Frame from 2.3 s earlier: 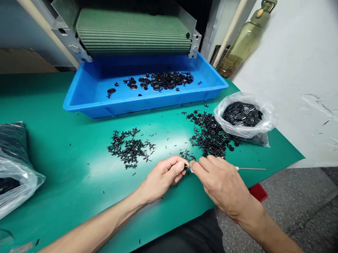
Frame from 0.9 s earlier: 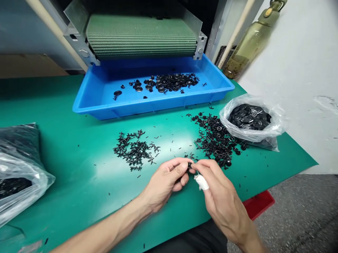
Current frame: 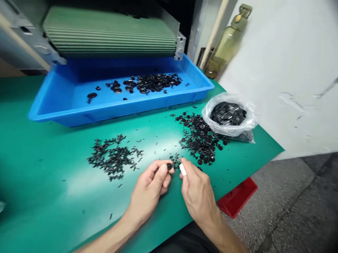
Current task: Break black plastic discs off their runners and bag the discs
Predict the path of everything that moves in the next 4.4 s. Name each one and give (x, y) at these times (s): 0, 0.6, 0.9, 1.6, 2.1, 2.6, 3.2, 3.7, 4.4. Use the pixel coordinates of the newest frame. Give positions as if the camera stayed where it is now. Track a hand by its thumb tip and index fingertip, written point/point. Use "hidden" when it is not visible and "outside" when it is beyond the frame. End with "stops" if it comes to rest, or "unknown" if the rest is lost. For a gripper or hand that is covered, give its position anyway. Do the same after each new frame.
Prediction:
thin metal file: hidden hidden (206, 188) (217, 187) hidden hidden (224, 186) (221, 188) (229, 180)
handful of black plastic discs: (168, 167) (171, 178) (178, 176) (180, 175) (172, 168) (169, 185) (186, 174) (187, 172) (181, 183)
left hand: (170, 164)/(172, 165) (183, 172)/(184, 172) (182, 172)/(185, 174) (181, 171)/(182, 173) (173, 166)/(174, 165) (178, 166)/(180, 174) (188, 168)/(191, 170) (188, 168)/(189, 169) (187, 166)/(186, 176)
right hand: (190, 172)/(180, 162) (209, 172)/(199, 168) (196, 182)/(182, 177) (197, 182)/(185, 181) (192, 176)/(181, 172) (207, 166)/(196, 161) (207, 181)/(194, 177) (199, 177)/(189, 178) (208, 162)/(204, 162)

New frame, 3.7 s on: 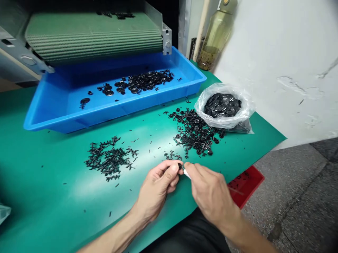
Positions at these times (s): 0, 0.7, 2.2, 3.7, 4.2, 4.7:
thin metal file: (214, 181) (224, 173) (217, 179) hidden hidden (226, 171)
handful of black plastic discs: (178, 168) (172, 180) (176, 173) (7, 252) hidden hidden
left hand: (178, 165)/(181, 165) (177, 162)/(177, 172) (180, 162)/(181, 172) outside/(36, 209) outside unknown
right hand: (191, 172)/(182, 174) (202, 156)/(199, 156) (202, 176)/(188, 168) unknown

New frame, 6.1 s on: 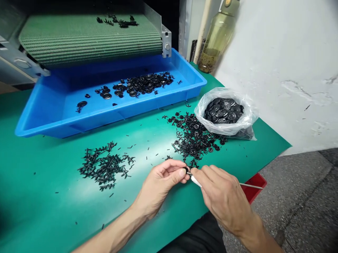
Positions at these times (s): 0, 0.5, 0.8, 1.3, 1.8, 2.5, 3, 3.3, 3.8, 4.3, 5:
thin metal file: (225, 181) (230, 174) (233, 170) (215, 189) (226, 183) (237, 167) (218, 183) (224, 184) (229, 184) (228, 188) (216, 186)
handful of black plastic discs: (186, 170) (186, 168) (180, 170) (188, 171) (188, 171) (186, 165) (186, 168) (186, 168) (187, 169) (187, 170) (174, 164)
left hand: (186, 171)/(186, 167) (186, 170)/(182, 167) (180, 164)/(179, 167) (191, 169)/(192, 166) (188, 169)/(189, 167) (187, 164)/(184, 162) (189, 166)/(189, 164) (187, 168)/(185, 165) (188, 170)/(187, 164) (190, 171)/(185, 167) (181, 162)/(177, 158)
right hand: (202, 176)/(191, 175) (202, 175)/(192, 169) (220, 155)/(213, 147) (202, 181)/(189, 175) (203, 177)/(196, 184) (226, 153)/(219, 145) (206, 179)/(187, 167) (207, 179)/(196, 183) (209, 179)/(198, 180) (205, 181)/(196, 185) (208, 173)/(197, 165)

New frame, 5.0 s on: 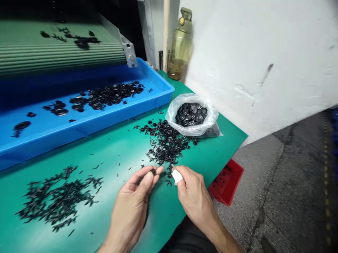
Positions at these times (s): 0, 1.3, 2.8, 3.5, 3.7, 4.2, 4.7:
thin metal file: (194, 186) (196, 186) (206, 186) (203, 184) (202, 181) (202, 180) (208, 163)
handful of black plastic discs: (149, 175) (161, 179) (156, 179) (157, 181) (159, 181) (162, 182) (156, 177)
left hand: (156, 171)/(153, 168) (162, 177)/(166, 174) (159, 176)/(162, 170) (161, 177)/(164, 177) (161, 178)/(166, 177) (162, 178)/(167, 178) (154, 172)/(159, 172)
right hand: (186, 176)/(175, 170) (185, 183)/(169, 179) (191, 186)/(176, 181) (184, 184)/(172, 182) (182, 183)/(171, 184) (178, 182)/(169, 181) (196, 154)/(190, 145)

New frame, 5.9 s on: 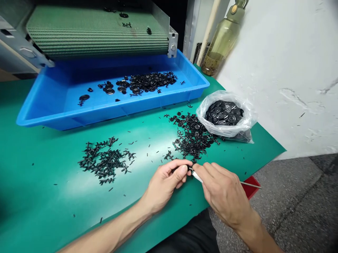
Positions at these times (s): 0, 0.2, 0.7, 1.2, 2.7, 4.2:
thin metal file: (226, 178) (226, 177) (211, 188) (231, 161) (226, 181) (222, 183)
handful of black plastic discs: (185, 169) (186, 172) (182, 167) (178, 166) (182, 167) (184, 166)
left hand: (189, 167)/(193, 165) (189, 170)/(194, 169) (186, 167)/(187, 165) (179, 155)/(183, 161) (189, 168)/(188, 165) (186, 160)/(189, 162)
right hand: (203, 173)/(193, 170) (202, 173)/(194, 172) (196, 174)/(185, 168) (221, 148)/(212, 138) (201, 174)/(190, 170) (208, 179)/(195, 176)

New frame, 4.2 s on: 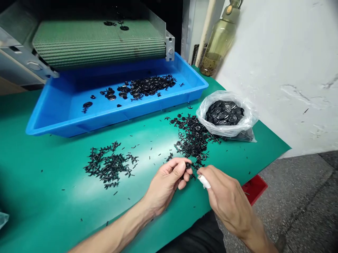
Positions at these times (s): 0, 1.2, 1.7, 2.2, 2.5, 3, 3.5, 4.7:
thin metal file: (224, 184) (226, 192) (229, 165) (234, 167) (243, 172) (227, 183) (229, 189) (233, 186)
handful of black plastic discs: (186, 168) (185, 170) (179, 167) (184, 170) (188, 172) (194, 175) (189, 176) (196, 172)
left hand: (188, 162)/(191, 164) (190, 166)/(188, 167) (180, 159)/(181, 156) (204, 182)/(201, 180) (207, 172)/(203, 180) (196, 167)/(197, 176) (195, 163)/(197, 169) (196, 170)/(197, 176)
right hand: (211, 180)/(197, 177) (201, 177)/(191, 174) (215, 154)/(206, 146) (215, 154)/(210, 151) (223, 160)/(211, 151) (207, 175)/(193, 171) (213, 181)/(201, 181) (209, 178)/(197, 175)

